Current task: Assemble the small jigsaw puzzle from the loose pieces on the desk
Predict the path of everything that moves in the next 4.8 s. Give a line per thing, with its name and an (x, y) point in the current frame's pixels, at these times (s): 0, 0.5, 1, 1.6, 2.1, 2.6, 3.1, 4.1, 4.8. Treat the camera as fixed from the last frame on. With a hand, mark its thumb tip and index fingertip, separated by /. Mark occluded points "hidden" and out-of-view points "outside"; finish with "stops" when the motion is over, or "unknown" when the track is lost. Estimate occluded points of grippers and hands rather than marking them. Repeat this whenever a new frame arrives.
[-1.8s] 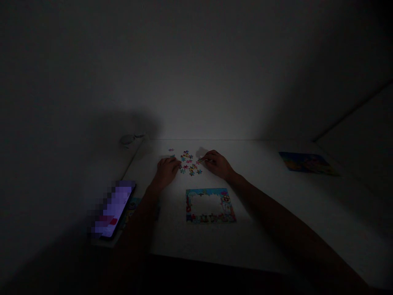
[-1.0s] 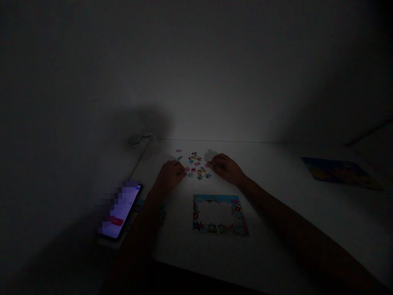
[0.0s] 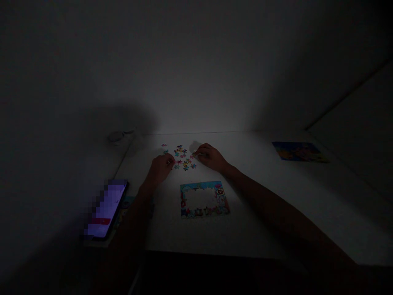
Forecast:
pink and white jigsaw piece: hidden (196, 171) (202, 174) (210, 198) (211, 199) (210, 201) (211, 201) (215, 204) (215, 205)
left hand: (173, 163)/(174, 163) (194, 175)/(194, 173) (195, 174)/(197, 173) (217, 225)/(221, 216) (218, 225)/(223, 216) (218, 225)/(222, 215) (217, 225)/(221, 215) stops
right hand: (198, 156)/(193, 156) (199, 173)/(196, 171) (205, 177)/(202, 175) (214, 199)/(209, 202) (214, 201)/(210, 206) (215, 203)/(212, 209) (215, 202)/(210, 205) (219, 203)/(214, 209) (219, 204)/(217, 211)

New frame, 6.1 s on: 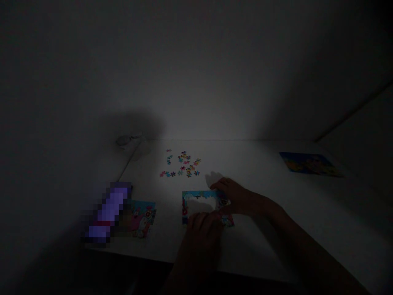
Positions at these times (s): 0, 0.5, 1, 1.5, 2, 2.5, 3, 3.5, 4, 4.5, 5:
left hand: (217, 238)/(223, 223) (198, 222)/(192, 200) (200, 224)/(189, 196) (201, 224)/(190, 196) (199, 222)/(189, 196) (199, 223)/(189, 195) (199, 222)/(189, 194) (199, 221)/(190, 194) (197, 222)/(189, 195) stops
right hand: (219, 214)/(210, 191) (218, 214)/(210, 190) (219, 203)/(210, 191) (220, 202)/(213, 193) (220, 200)/(214, 194) (216, 184)/(213, 185) (201, 166)/(194, 163) (204, 166)/(197, 165) (206, 164)/(200, 161) (201, 174)/(197, 171) (199, 175)/(195, 170)

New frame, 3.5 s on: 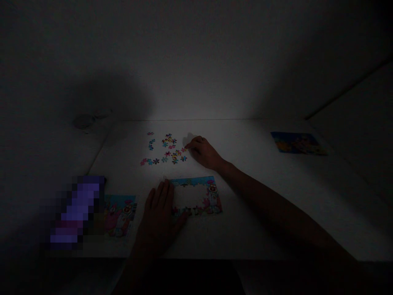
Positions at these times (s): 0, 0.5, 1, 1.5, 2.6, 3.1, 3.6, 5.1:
multicolored jigsaw piece: hidden hidden hidden hidden hidden (190, 146) (190, 146) (202, 191)
right hand: (192, 151)/(184, 151) (194, 149)/(188, 146) (189, 161)/(184, 157) (186, 162)/(182, 157) (178, 161)/(175, 149) (191, 147)/(190, 148) (191, 149)/(190, 147) (204, 196)/(200, 194)

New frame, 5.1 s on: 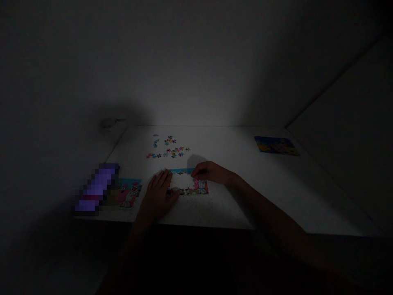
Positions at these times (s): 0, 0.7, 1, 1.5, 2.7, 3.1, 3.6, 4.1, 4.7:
right hand: (194, 179)/(192, 178) (196, 180)/(193, 180) (196, 179)/(194, 180) (196, 180)/(195, 181) (199, 177)/(197, 177) (199, 178)/(197, 179) (197, 178)/(196, 179) (198, 176)/(197, 175) (201, 169)/(201, 165)

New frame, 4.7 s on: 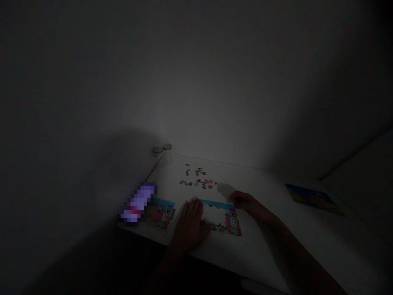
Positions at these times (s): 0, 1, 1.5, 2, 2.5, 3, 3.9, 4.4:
right hand: (234, 205)/(233, 202) (229, 195)/(227, 196) (210, 175)/(209, 177) (206, 181)/(202, 179) (196, 167)/(195, 165) (187, 166)/(186, 164) (181, 184)/(183, 184) (183, 182)/(183, 181)

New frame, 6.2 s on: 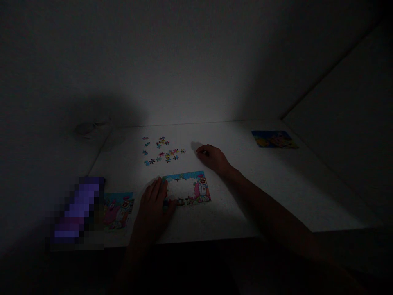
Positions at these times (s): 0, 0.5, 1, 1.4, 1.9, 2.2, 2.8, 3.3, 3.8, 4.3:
pink jigsaw piece: (198, 153) (193, 158) (181, 163) (182, 161) (177, 162) (176, 163) (173, 163) stops
right hand: (198, 155)/(197, 154) (195, 160)/(192, 159) (186, 164)/(179, 164) (190, 162)/(184, 163) (186, 164)/(178, 163) (186, 163)/(179, 164) (183, 164)/(174, 162) (183, 163)/(176, 162) (180, 156)/(175, 156) (169, 141)/(167, 142)

